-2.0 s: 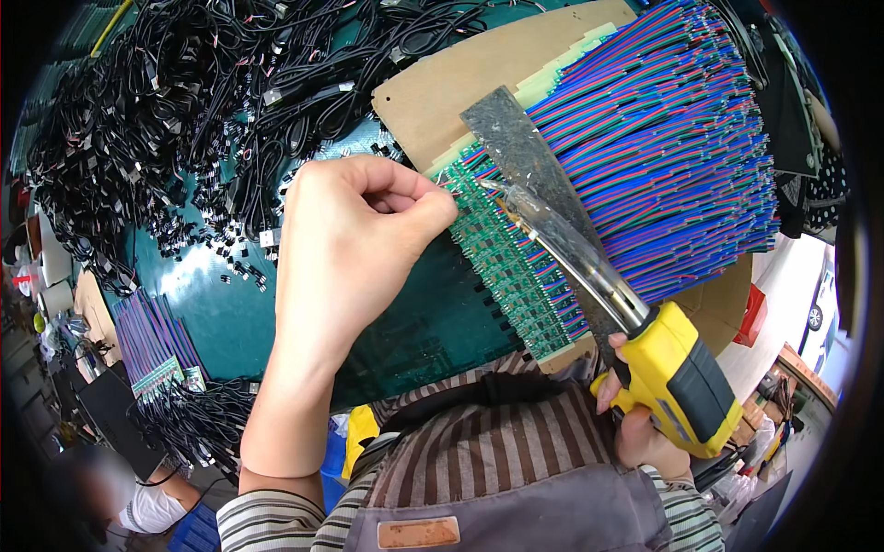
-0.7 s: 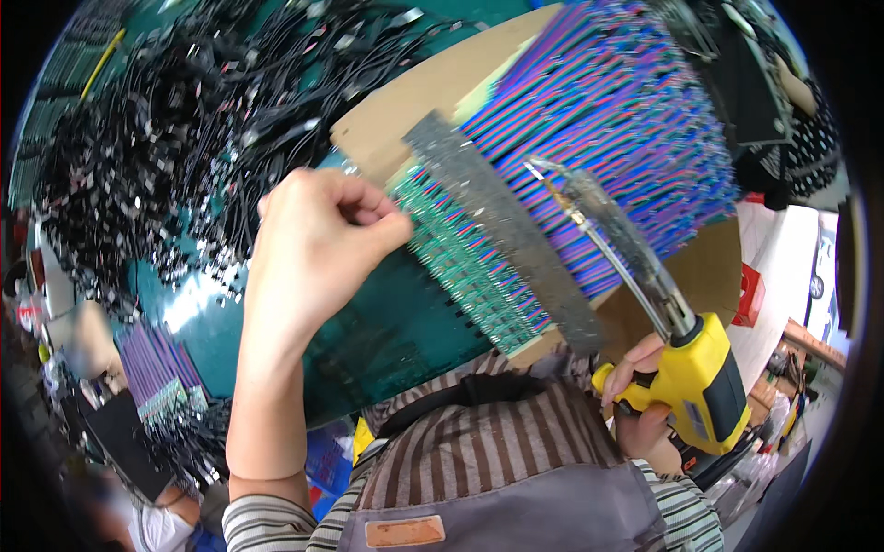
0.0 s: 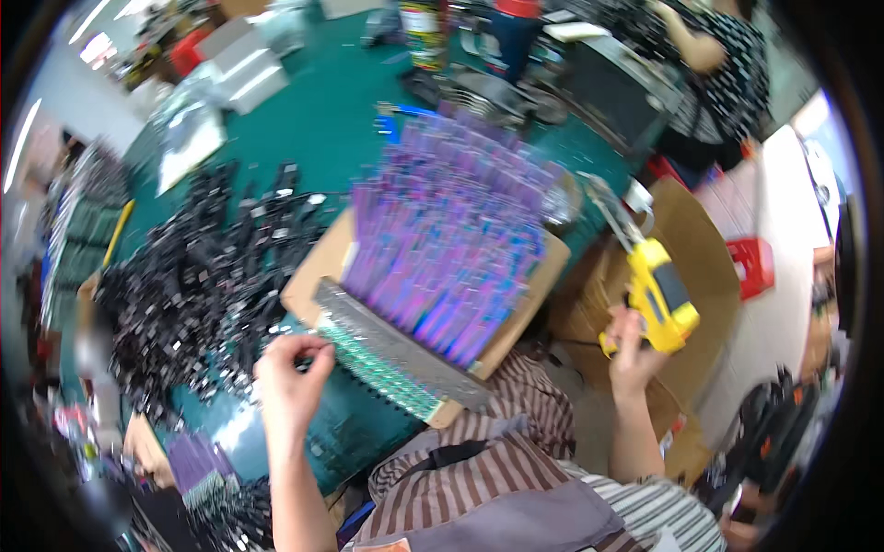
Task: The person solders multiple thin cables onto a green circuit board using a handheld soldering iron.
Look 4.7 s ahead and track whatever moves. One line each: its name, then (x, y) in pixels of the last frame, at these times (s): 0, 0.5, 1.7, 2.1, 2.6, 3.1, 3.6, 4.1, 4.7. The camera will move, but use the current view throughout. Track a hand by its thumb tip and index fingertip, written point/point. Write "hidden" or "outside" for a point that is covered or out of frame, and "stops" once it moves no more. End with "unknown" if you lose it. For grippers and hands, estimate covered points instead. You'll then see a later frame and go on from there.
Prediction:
yellow soldering gun: (653, 276) (703, 247) (694, 235) (676, 288) (576, 352) (552, 355) (532, 365) (546, 383) (548, 397)
bunch of black USB cables: hidden (253, 278) (257, 290) (281, 310) (273, 322) stops
black USB cable: hidden hidden hidden hidden (293, 326) (302, 360) (273, 358) stops
left hand: (325, 350)/(318, 343) (288, 327)/(277, 317) (248, 332)/(238, 288) (300, 337)/(275, 307) (307, 311)/(302, 308) (316, 344)/(311, 339) (336, 348)/(334, 340) (351, 355)/(352, 339) (352, 355)/(354, 336)
right hand: (629, 311)/(618, 309) (677, 268)/(684, 246) (689, 269)/(667, 246) (680, 345)/(641, 307) (562, 427)/(541, 365) (531, 445)/(521, 376) (520, 453)/(506, 383) (515, 449)/(512, 421) (516, 450)/(512, 429)

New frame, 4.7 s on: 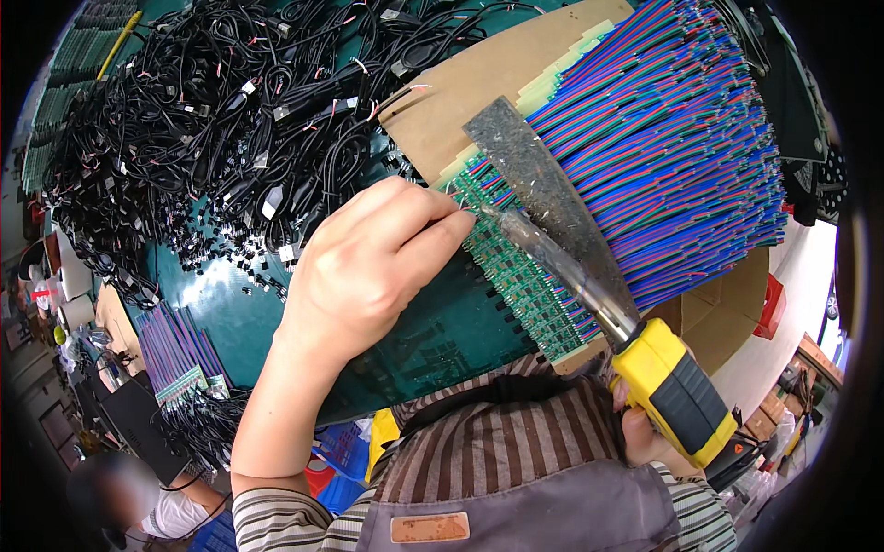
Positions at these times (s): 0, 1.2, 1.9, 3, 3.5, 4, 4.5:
yellow soldering gun: (651, 359) (654, 365) (690, 359) (684, 347) (655, 362) (643, 368) (665, 370)
black USB cable: hidden hidden hidden (386, 152) (340, 196) (335, 198) (333, 201)
left hand: (441, 245)/(460, 217) (452, 259)/(468, 225) (447, 268)/(466, 226) (406, 199)/(425, 183) (444, 263)/(466, 230) stops
right hand: (596, 408)/(600, 382) (601, 410)/(609, 388) (646, 443)/(642, 348) (647, 438)/(639, 340) (608, 409)/(618, 370) (617, 408)/(620, 387) (614, 409)/(619, 380)

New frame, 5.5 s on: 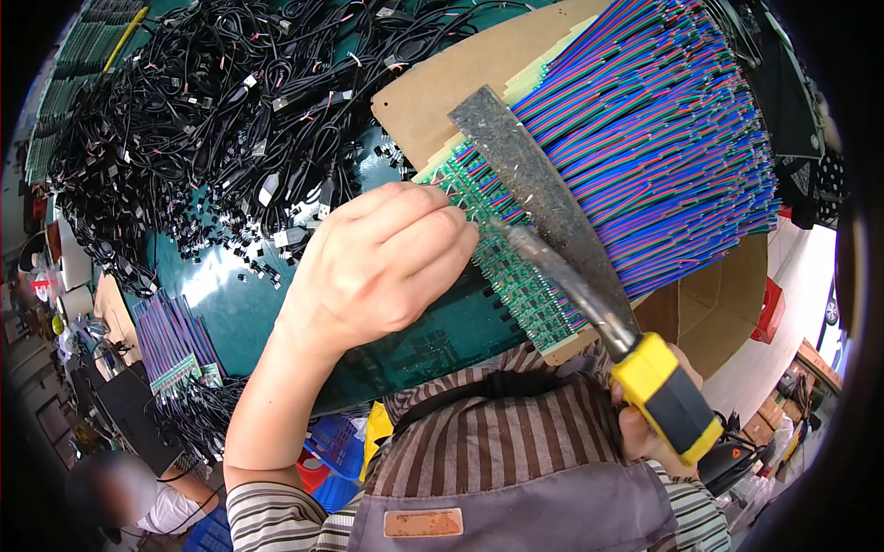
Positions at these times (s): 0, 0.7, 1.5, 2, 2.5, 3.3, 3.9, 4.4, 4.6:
yellow soldering gun: (646, 370) (679, 362) (680, 359) (659, 365) (646, 365) (672, 369) (672, 367) (661, 366) (653, 371)
black USB cable: hidden hidden (348, 240) (437, 261) (441, 261) hidden hidden hidden hidden
right hand: (609, 407)/(617, 382) (637, 408)/(622, 382) (645, 407)/(628, 386) (619, 408)/(619, 383) (609, 408)/(615, 378) (620, 417)/(624, 390) (623, 418)/(626, 380) (618, 413)/(622, 380) (610, 411)/(614, 384)

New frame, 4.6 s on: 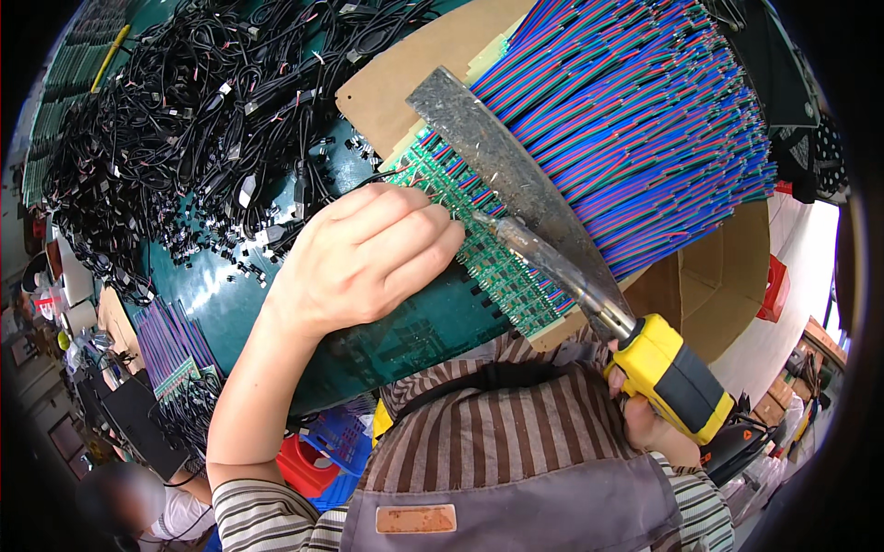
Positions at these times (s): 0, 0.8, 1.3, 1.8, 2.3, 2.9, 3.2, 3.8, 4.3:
yellow soldering gun: (652, 353) (664, 361) (668, 353) (674, 340) (673, 339) (678, 337) (669, 345) (646, 355) (636, 355)
black USB cable: hidden hidden hidden hidden (285, 144) (246, 174) (348, 263) (409, 249) hidden
left hand: (427, 261)/(455, 222) (428, 260)/(456, 224) (429, 260)/(453, 225) (334, 142)/(312, 129) (305, 130)/(293, 105) (234, 145)/(233, 125) (404, 244)/(400, 231) (442, 239)/(432, 231) (435, 235)/(426, 230)
right hand: (609, 398)/(612, 369) (612, 395)/(616, 374) (623, 397)/(622, 369) (640, 383)/(620, 372) (640, 381)/(621, 372) (646, 406)/(626, 350) (638, 395)/(622, 371) (614, 408)/(625, 348) (610, 391)/(612, 374)

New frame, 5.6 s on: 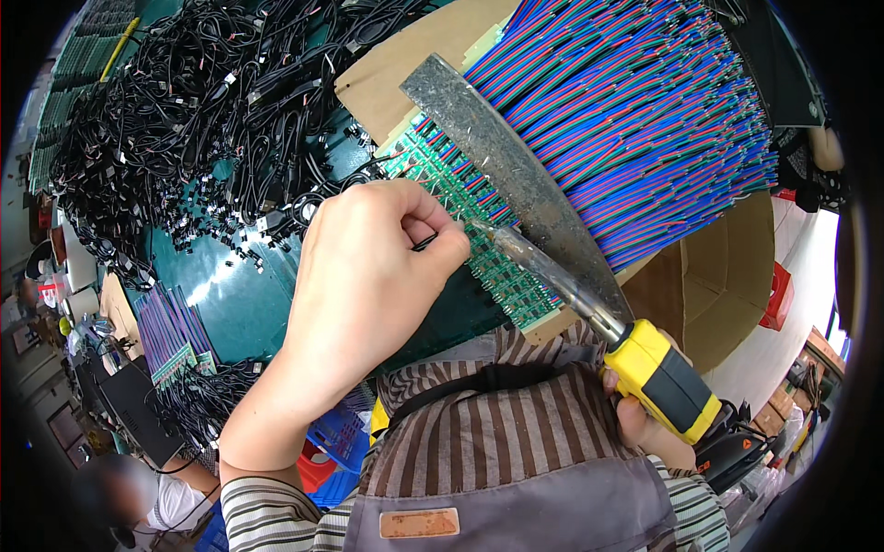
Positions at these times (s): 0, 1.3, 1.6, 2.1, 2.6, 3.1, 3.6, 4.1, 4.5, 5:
yellow soldering gun: (639, 356) (664, 348) (663, 346) (664, 342) (662, 342) (665, 352) (659, 353) (644, 356) (641, 358) (658, 366)
black USB cable: (421, 244) (412, 217) hidden hidden hidden hidden hidden hidden hidden hidden
black USB cable: hidden (409, 262) (402, 256) (396, 252) (382, 270) (462, 232) (436, 253) (465, 237) stops
left hand: (442, 232)/(428, 234) (377, 287)/(394, 264) (350, 263)/(374, 247) (363, 263)/(368, 221) (394, 276)/(389, 259) (440, 257)/(448, 241) (439, 228)/(441, 233) (433, 240)/(442, 239) stops
right hand: (604, 396)/(609, 367) (631, 392)/(617, 377) (633, 389)/(616, 375) (637, 387)/(619, 367) (629, 390)/(614, 375) (629, 394)/(617, 386) (620, 401)/(615, 381) (606, 402)/(610, 368) (603, 400)/(608, 368) (609, 404)/(614, 373)

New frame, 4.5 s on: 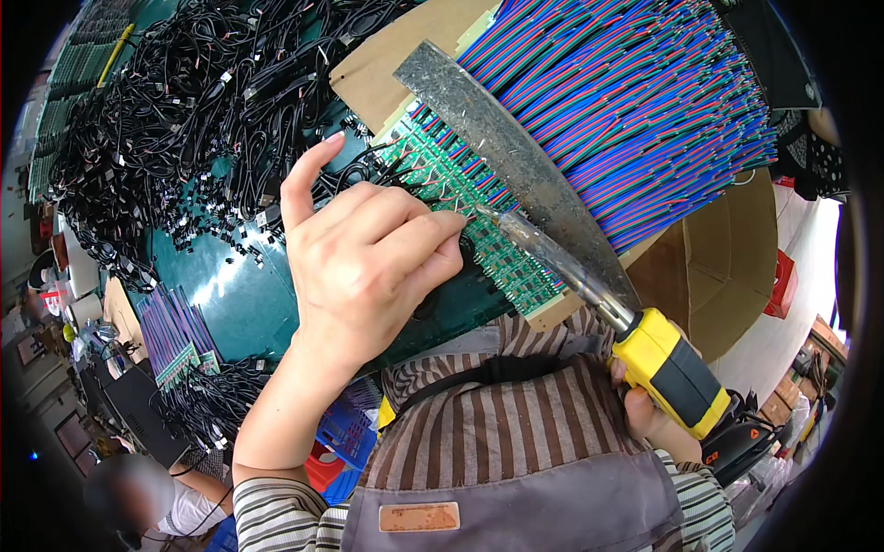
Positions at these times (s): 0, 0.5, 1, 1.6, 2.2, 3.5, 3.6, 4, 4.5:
yellow soldering gun: (649, 346) (666, 354) (658, 354) (664, 359) (688, 341) (679, 343) (676, 344) (667, 348) (651, 355)
black USB cable: (466, 224) (467, 225) hidden hidden hidden hidden (452, 248) (445, 259) (445, 263)
left hand: (433, 229)/(444, 227) (436, 230)/(444, 229) (451, 237)/(453, 229) (459, 245)/(462, 231) (449, 251)/(460, 237) (453, 242)/(461, 223) (458, 234)/(460, 216) (454, 236)/(453, 229) (463, 239)/(454, 233)
right hand: (611, 390)/(615, 357) (618, 394)/(622, 363) (621, 398)/(621, 370) (610, 397)/(620, 367) (650, 423)/(639, 326) (642, 388)/(629, 372) (638, 393)/(627, 378) (629, 391)/(625, 363) (625, 392)/(626, 364)

